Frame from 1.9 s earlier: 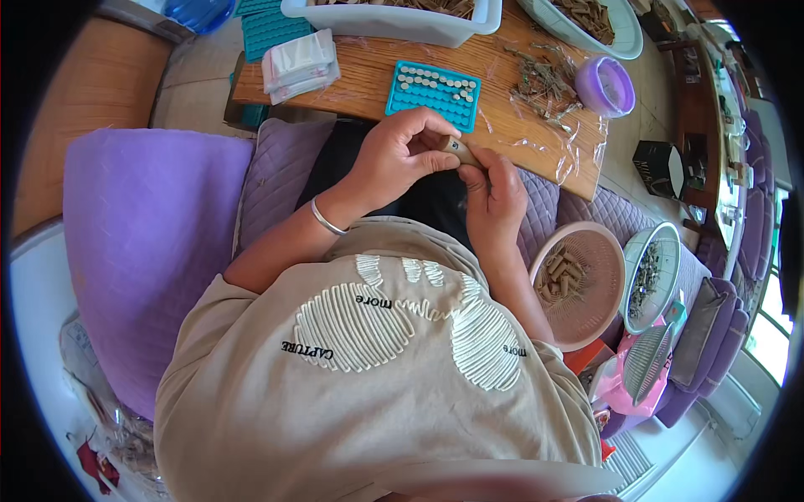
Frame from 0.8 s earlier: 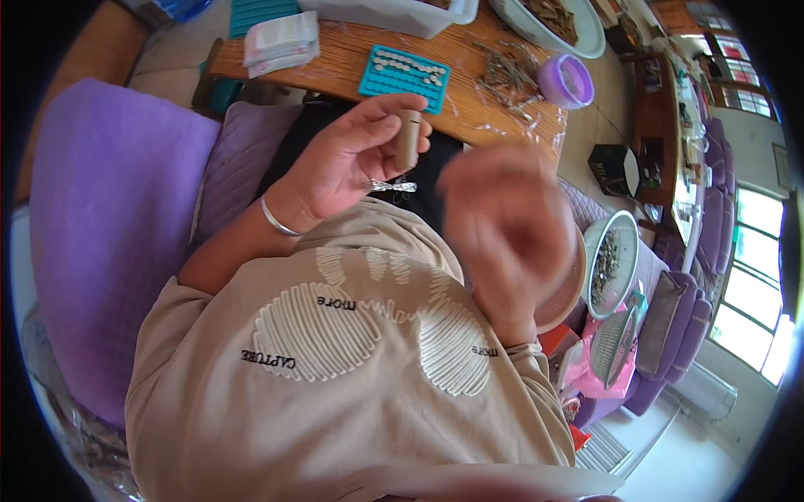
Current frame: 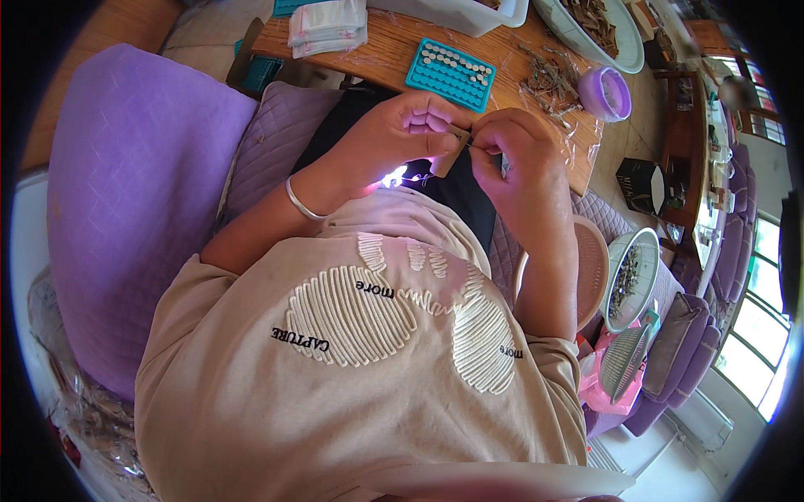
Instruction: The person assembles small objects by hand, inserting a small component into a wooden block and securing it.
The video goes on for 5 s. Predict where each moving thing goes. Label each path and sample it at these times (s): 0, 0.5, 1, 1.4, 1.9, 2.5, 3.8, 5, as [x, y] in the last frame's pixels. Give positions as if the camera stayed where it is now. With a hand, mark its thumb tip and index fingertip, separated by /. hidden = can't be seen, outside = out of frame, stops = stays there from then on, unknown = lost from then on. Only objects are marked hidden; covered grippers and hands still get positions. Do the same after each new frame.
cork-shaped LED string light: [448, 151] [458, 149] [473, 138] hidden hidden hidden hidden hidden
brown cork-shaped casing base: hidden hidden hidden hidden hidden hidden [462, 135] [446, 138]
bundled LED wire with switch: hidden hidden hidden hidden hidden hidden [475, 135] [448, 136]
left hand: [455, 145]/[466, 129] [455, 131]/[469, 125] [470, 124]/[472, 114] outside outside [401, 205]/[412, 205] [464, 140]/[471, 120] [445, 141]/[463, 125]
right hand: [481, 153]/[485, 143] [483, 148]/[489, 138] [479, 149]/[494, 124] [563, 249]/[578, 239] [585, 166]/[591, 157] [541, 41]/[540, 41] [479, 145]/[488, 148] [451, 159]/[459, 143]

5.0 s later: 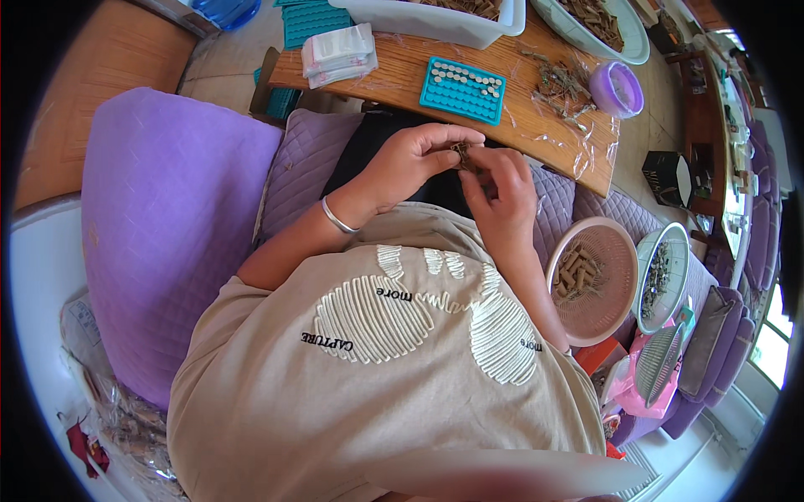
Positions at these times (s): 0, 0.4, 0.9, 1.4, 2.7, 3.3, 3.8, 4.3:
brown cork-shaped casing base: [461, 156] [460, 157] [442, 137] [442, 124] [454, 125] [453, 134] stops
bundled LED wire with switch: [462, 153] [470, 176] [453, 181] [445, 165] stops
silver button battery: hidden hidden [479, 89] [482, 92] [462, 105] [457, 118] [458, 116] hidden
left hand: [460, 159]/[476, 141] [451, 149]/[467, 133] [433, 123]/[448, 113] [438, 108]/[450, 103] [454, 113]/[463, 108] [457, 119]/[466, 117] stops
right hand: [467, 176]/[473, 160] [475, 180]/[481, 164] [460, 153]/[464, 134] [486, 97]/[489, 90] [477, 106]/[480, 101] [505, 100]/[508, 95] [497, 95]/[500, 92] [470, 121]/[474, 116]

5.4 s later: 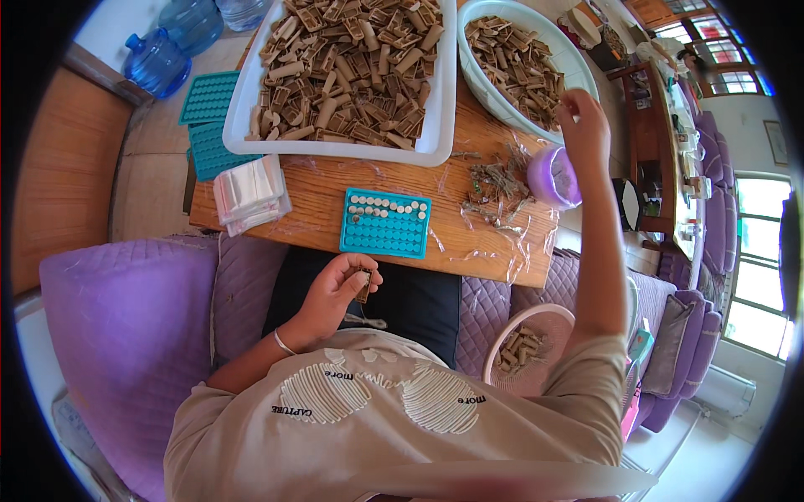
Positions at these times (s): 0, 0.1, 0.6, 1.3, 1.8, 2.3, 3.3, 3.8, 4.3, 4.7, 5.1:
brown cork-shaped casing base: [364, 287] [367, 282] [367, 255] [389, 318] [394, 310] [406, 313] [396, 306] [410, 330] [405, 345] [408, 346] [411, 350]
bundled LED wire with switch: [366, 321] [369, 318] [380, 297] [398, 351] hidden hidden [394, 331] [410, 371] [400, 382] [402, 385] [395, 381]
brown cork-shaped casing cover: hidden hidden [529, 100] [396, 305] [399, 309] [409, 311] [398, 307] [413, 330] [408, 345] [410, 346] [412, 350]
small clear plastic tab: hidden hidden hidden hidden hidden hidden [560, 168] [433, 310] [421, 335] [421, 332] hidden
left hand: [366, 276]/[374, 269] [368, 270]/[377, 264] [360, 244]/[367, 231] [389, 329]/[386, 290] [398, 329]/[397, 291] [402, 321]/[405, 300] [390, 298]/[400, 283] [400, 321]/[415, 300] [399, 341]/[410, 315] [402, 340]/[413, 317] [406, 344]/[414, 320]
right hand: [560, 113]/[563, 106] [553, 97]/[554, 90] [526, 109]/[529, 93] [401, 324]/[413, 308] [404, 322]/[413, 306] [406, 324]/[417, 306] [568, 170]/[567, 162] [447, 310]/[452, 307] [429, 336]/[437, 336] [428, 333]/[435, 329] [425, 340]/[429, 339]

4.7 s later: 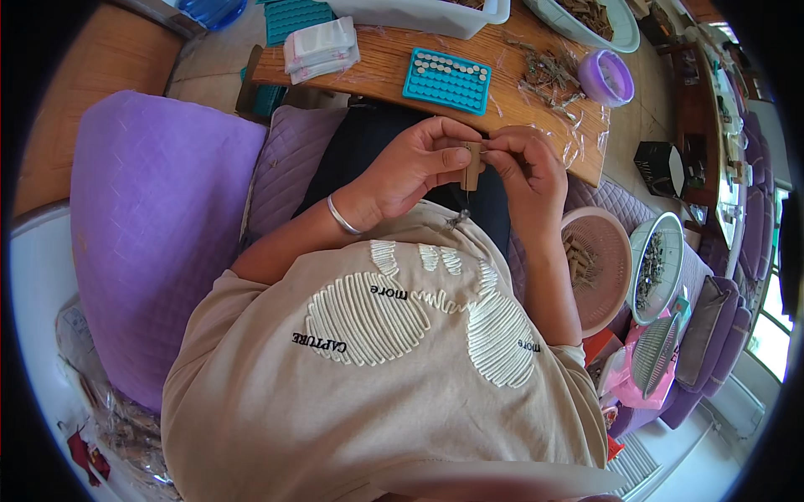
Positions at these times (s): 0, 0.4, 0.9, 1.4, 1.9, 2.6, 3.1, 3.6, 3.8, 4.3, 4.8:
brown cork-shaped casing base: [470, 167] [472, 175] [471, 175] [505, 164] hidden hidden hidden hidden hidden hidden hidden
brown cork-shaped casing cover: [472, 167] [473, 175] [473, 175] [506, 163] hidden hidden hidden hidden hidden hidden hidden
brown cork-shaped casing base: hidden hidden hidden hidden hidden hidden hidden [454, 134] [445, 138] [439, 149] [438, 150]
bundled LED wire with switch: hidden hidden hidden hidden hidden hidden [548, 23] [512, 111] [525, 154] [467, 158] [464, 153]
left hand: [465, 152]/[476, 137] [469, 160]/[476, 146] [467, 159]/[474, 147] [479, 148]/[469, 134] outside [411, 124]/[424, 117] [390, 201]/[395, 194] [482, 144]/[478, 124] [477, 151]/[472, 139] [466, 160]/[469, 152] [444, 140]/[457, 127]
right hand: [492, 156]/[499, 148] [488, 162]/[494, 157] [488, 166]/[491, 157] [504, 183]/[516, 169] [582, 285]/[590, 282] [565, 103]/[567, 97] [553, 31]/[554, 33] [523, 124]/[520, 123] [515, 153]/[528, 149] [474, 167]/[475, 155] [468, 163]/[475, 152]

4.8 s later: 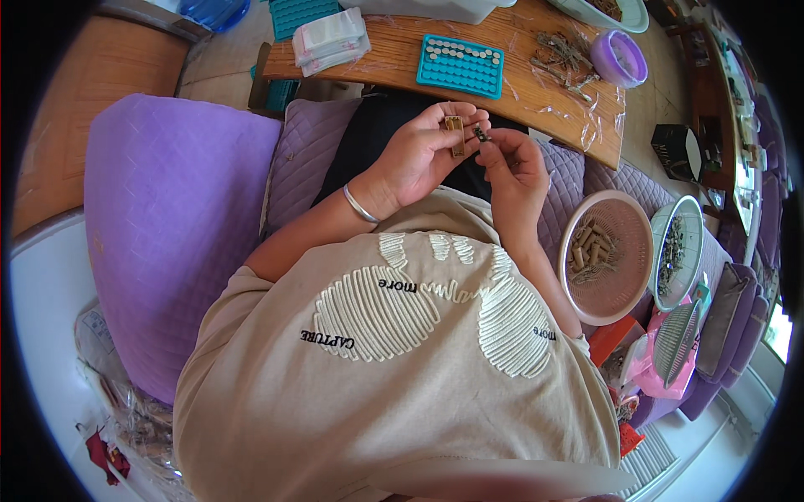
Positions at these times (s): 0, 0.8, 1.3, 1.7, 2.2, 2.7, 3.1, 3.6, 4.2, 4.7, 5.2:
brown cork-shaped casing base: [456, 134] [455, 135] [455, 138] [446, 135] [444, 133] [431, 95] [428, 97] [426, 96] [419, 96] [420, 97] [413, 93]
bundled LED wire with switch: [482, 137] [465, 164] [462, 159] [453, 164] [451, 161] [457, 121] [445, 132] [441, 131] [431, 127] [430, 126] [426, 122]
silver button battery: hidden hidden hidden hidden hidden hidden [461, 52] [444, 66] hidden hidden hidden
left hand: [461, 124]/[474, 110] [466, 150]/[467, 125] [461, 156]/[466, 132] [454, 143]/[461, 125] [445, 128]/[451, 118] [423, 85]/[434, 71] [423, 84]/[433, 76] [419, 82]/[426, 74] [416, 80]/[423, 75] [416, 82]/[422, 77] [409, 77]/[416, 72]
right hand: [487, 147]/[493, 135] [472, 152]/[474, 145] [470, 155]/[472, 147] [466, 161]/[465, 141] [468, 155]/[463, 141] [472, 63]/[471, 55] [470, 58]/[468, 52] [453, 70]/[455, 66] [445, 57]/[443, 49] [431, 83]/[432, 74] [438, 49]/[438, 45]

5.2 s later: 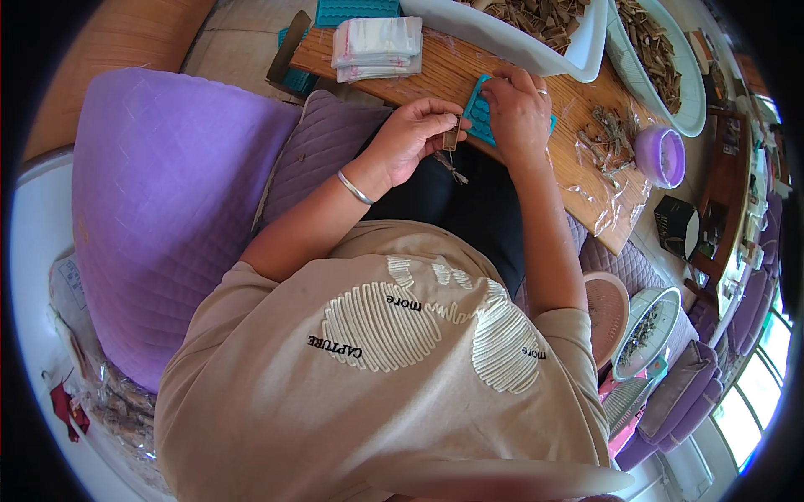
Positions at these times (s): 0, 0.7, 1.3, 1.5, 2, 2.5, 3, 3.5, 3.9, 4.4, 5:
brown cork-shaped casing base: [450, 134] [452, 137] [454, 158] [462, 189] [462, 190] [482, 145] [502, 178] [508, 182] [515, 202] [528, 210] [510, 184]
bundled LED wire with switch: [454, 171] [455, 172] [451, 187] [461, 218] [458, 226] [495, 182] [497, 201] [506, 217] [512, 229] [519, 243] [506, 214]
brown cork-shaped casing cover: hidden hidden hidden hidden hidden [628, 67] [522, 167] [513, 180] [519, 201] [532, 208] [512, 185]
left hand: [451, 117]/[459, 112] [451, 120]/[458, 113] [460, 146]/[465, 138] [466, 173]/[472, 164] [468, 175]/[475, 174] [483, 127]/[488, 122] [502, 162]/[504, 146] [511, 193]/[514, 158] [502, 210]/[523, 182] [524, 207]/[530, 188] [508, 168]/[523, 163]
right hand: [490, 92]/[491, 87] [487, 100]/[490, 96] [473, 149]/[476, 142] [502, 176]/[502, 165] [650, 51]/[651, 49] [636, 77]/[639, 71] [519, 190]/[535, 182] [510, 209]/[525, 191] [516, 220]/[535, 198] [530, 222]/[556, 204] [662, 153]/[658, 146]

